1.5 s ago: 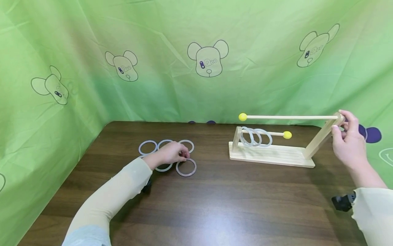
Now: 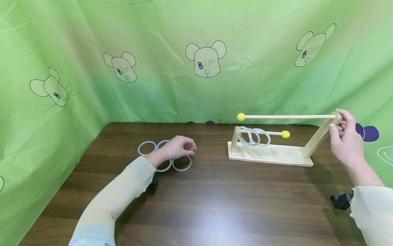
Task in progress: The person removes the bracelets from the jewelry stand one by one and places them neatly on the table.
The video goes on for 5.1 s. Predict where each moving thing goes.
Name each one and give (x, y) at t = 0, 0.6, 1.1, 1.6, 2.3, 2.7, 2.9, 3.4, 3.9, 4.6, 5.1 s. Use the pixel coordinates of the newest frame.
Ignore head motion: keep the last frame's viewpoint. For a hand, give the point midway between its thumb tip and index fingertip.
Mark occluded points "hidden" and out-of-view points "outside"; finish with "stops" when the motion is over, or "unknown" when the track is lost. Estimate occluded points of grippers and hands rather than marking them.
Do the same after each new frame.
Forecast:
pale blue-white bracelet: (261, 137) (261, 137) (261, 137) (261, 137) (261, 137) (265, 138) (267, 139) (274, 139) (280, 138) (292, 142) (274, 149)
left hand: (205, 152) (242, 157) (269, 154) (279, 148) (280, 144) (281, 145) (280, 144) (285, 144) (291, 142) (297, 145) (277, 148)

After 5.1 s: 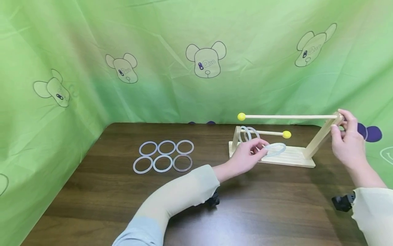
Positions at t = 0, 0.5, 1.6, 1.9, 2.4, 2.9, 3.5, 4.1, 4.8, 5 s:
pale blue-white bracelet: (274, 150) (246, 150) (188, 158) (174, 159) (151, 164) (137, 172) (134, 181) (133, 187) (135, 185) (136, 184)
left hand: (278, 148) (250, 149) (193, 153) (179, 153) (156, 157) (144, 165) (144, 172) (145, 178) stops

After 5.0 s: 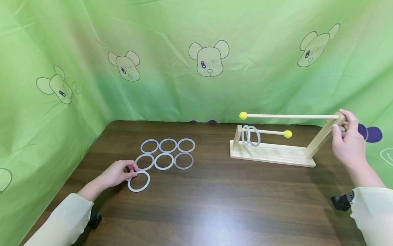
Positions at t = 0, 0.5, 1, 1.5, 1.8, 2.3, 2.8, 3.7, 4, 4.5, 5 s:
translucent pale gray bracelet: (253, 136) (253, 136) (253, 136) (253, 136) (253, 136) (253, 136) (253, 136) (256, 137) (258, 137) (258, 136) (261, 137)
left hand: (147, 174) (151, 169) (189, 163) (221, 157) (237, 155) (259, 148) (266, 146) (270, 145) (275, 144) stops

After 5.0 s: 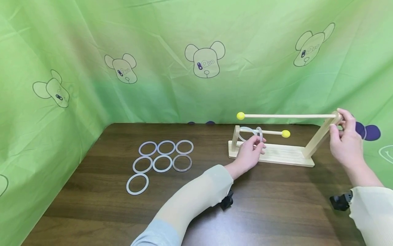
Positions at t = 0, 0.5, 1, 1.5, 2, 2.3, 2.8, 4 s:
translucent pale gray bracelet: (259, 137) (274, 138) (282, 137) (288, 138) (289, 141) (280, 141) (268, 154) (216, 155)
left hand: (275, 143) (287, 145) (294, 145) (299, 145) (295, 147) (285, 149) (271, 156) (219, 153)

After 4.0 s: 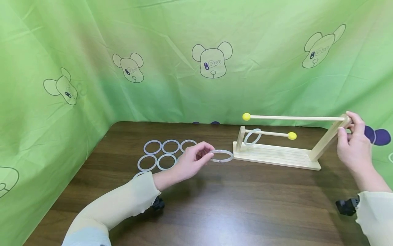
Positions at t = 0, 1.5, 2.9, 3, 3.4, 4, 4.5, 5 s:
translucent pale gray bracelet: (221, 156) (173, 163) (165, 179) stops
left hand: (224, 154) (180, 158) (176, 170) (176, 170) (175, 172) (175, 174) (173, 173) (179, 170)

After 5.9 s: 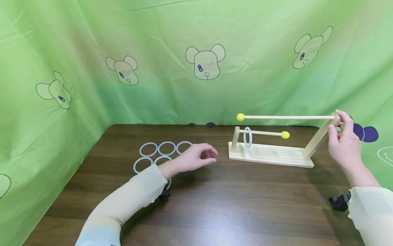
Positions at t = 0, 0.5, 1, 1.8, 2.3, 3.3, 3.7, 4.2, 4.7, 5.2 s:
pale blue-green bracelet: (247, 137) (247, 137) (247, 137) (248, 137) (254, 137) (277, 138) (281, 138) (287, 141) (276, 142) (263, 154)
left hand: (227, 158) (246, 146) (256, 143) (265, 142) (269, 141) (288, 143) (291, 142) (292, 143) (280, 143) (266, 152)

